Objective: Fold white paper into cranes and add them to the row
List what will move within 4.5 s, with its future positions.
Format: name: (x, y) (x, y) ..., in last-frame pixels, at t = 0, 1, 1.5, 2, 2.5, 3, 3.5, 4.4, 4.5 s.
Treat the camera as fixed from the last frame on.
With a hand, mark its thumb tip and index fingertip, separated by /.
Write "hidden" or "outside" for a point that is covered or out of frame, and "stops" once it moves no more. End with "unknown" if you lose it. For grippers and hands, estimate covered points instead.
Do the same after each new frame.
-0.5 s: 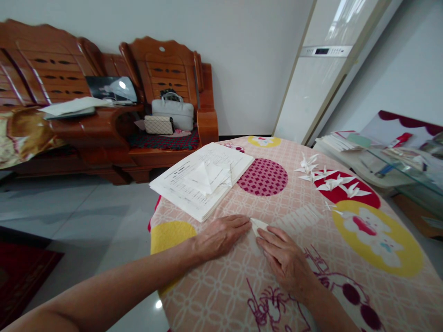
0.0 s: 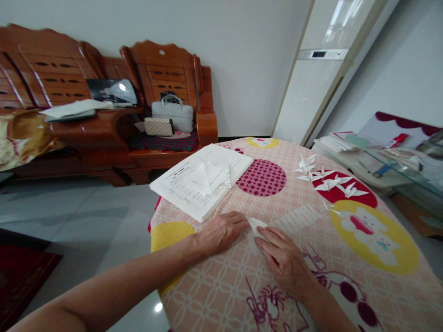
left hand: (242, 232)/(248, 231) (244, 229)/(256, 223) (243, 229)/(256, 224) (243, 222)/(251, 221) (247, 217)/(246, 218) unknown

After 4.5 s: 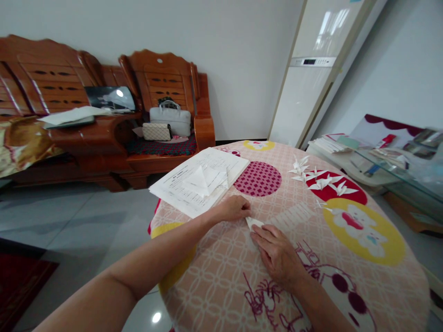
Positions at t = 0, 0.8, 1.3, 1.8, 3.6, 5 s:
folded white origami paper: (254, 224) (271, 232) (270, 238) (273, 237) (257, 233) (266, 239)
left hand: (250, 213)/(246, 218) (266, 220)/(257, 222) (272, 229)/(265, 229) (265, 225)/(260, 227) (243, 226)/(250, 227) (249, 250)/(264, 248)
right hand: (263, 246)/(248, 235) (277, 224)/(270, 227) (274, 228)/(273, 237) (278, 228)/(277, 238) (271, 241)/(262, 232) (278, 238)/(271, 236)

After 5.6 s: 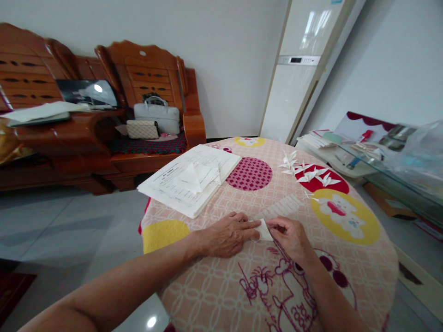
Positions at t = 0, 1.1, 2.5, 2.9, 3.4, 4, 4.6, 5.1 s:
left hand: (242, 243)/(257, 239) (243, 244)/(263, 242) (243, 244)/(263, 239) (241, 242)/(260, 232) (241, 241)/(256, 235) (243, 232)/(255, 229) (243, 231)/(257, 226) (243, 233)/(253, 231)
right hand: (272, 228)/(264, 226) (277, 240)/(272, 242) (274, 239)/(276, 246) (274, 237)/(276, 241) (269, 229)/(271, 232) (270, 234)/(262, 234) (265, 233)/(261, 234) (260, 233)/(258, 230)

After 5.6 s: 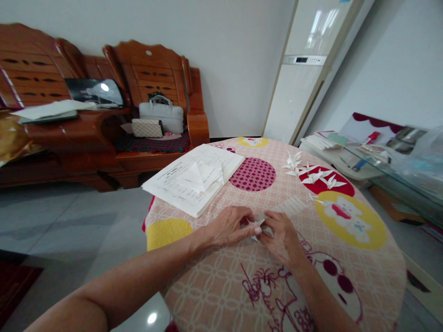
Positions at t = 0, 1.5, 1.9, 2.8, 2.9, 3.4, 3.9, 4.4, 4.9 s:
left hand: (262, 231)/(256, 225) (249, 231)/(256, 239) (244, 232)/(254, 238) (243, 222)/(246, 228) (243, 222)/(244, 226) (249, 221)/(248, 220) (246, 225)/(254, 226) stops
right hand: (259, 232)/(258, 228) (262, 239)/(260, 249) (259, 237)/(256, 244) (264, 235)/(259, 241) (264, 235)/(260, 243) (267, 236)/(262, 241) (269, 236)/(265, 235) (265, 238)/(257, 237) (268, 240)/(265, 233)

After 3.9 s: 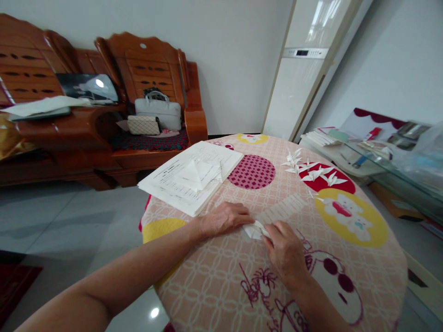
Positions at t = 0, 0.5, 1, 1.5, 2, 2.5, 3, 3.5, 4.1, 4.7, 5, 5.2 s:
folded white origami paper: (255, 230) (253, 229) (258, 231) (257, 230) (258, 216) (265, 198) (262, 207) (261, 209) (265, 211) (265, 212) (265, 213) (263, 210)
left hand: (245, 224)/(253, 225) (245, 225)/(254, 226) (245, 226)/(254, 228) (244, 222)/(254, 222) (245, 203)/(242, 184) (268, 200)/(265, 196) (263, 206)/(259, 202) (263, 207)/(258, 205) (266, 211)/(262, 195) (262, 206)/(263, 207) (266, 208)/(264, 205) (261, 209)/(259, 194)
right hand: (268, 235)/(264, 234) (264, 237)/(255, 237) (268, 239)/(264, 232) (263, 239)/(264, 234) (266, 222)/(267, 209) (266, 211)/(268, 196) (273, 203)/(263, 208) (266, 212)/(262, 210) (262, 216)/(259, 217) (262, 216)/(260, 220) (263, 215)/(260, 219) (263, 212)/(262, 205)

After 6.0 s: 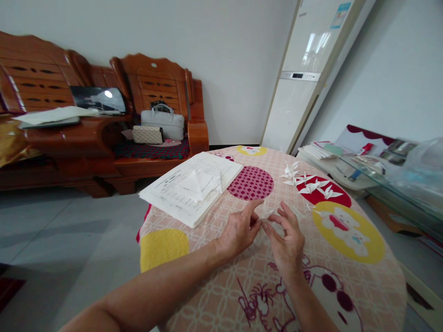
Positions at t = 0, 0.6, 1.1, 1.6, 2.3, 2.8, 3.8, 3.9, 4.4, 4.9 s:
folded white origami paper: (265, 216) (271, 224) (264, 223) (264, 228) (263, 237) (263, 246) (261, 249) stops
left hand: (259, 223)/(263, 203) (263, 226)/(267, 200) (262, 220)/(256, 196) (265, 228)/(263, 211) (265, 228)/(267, 216) (259, 234)/(261, 226) (260, 228)/(261, 227) (261, 226)/(260, 227) (263, 219)/(264, 215) (266, 225)/(258, 230)
right hand: (266, 223)/(268, 220) (270, 224)/(272, 229) (283, 221)/(281, 213) (269, 226)/(264, 230) (263, 234)/(264, 243) (263, 241)/(263, 248) (260, 243)/(261, 251) (260, 243)/(261, 251) (262, 240)/(263, 250) (259, 242)/(257, 249)

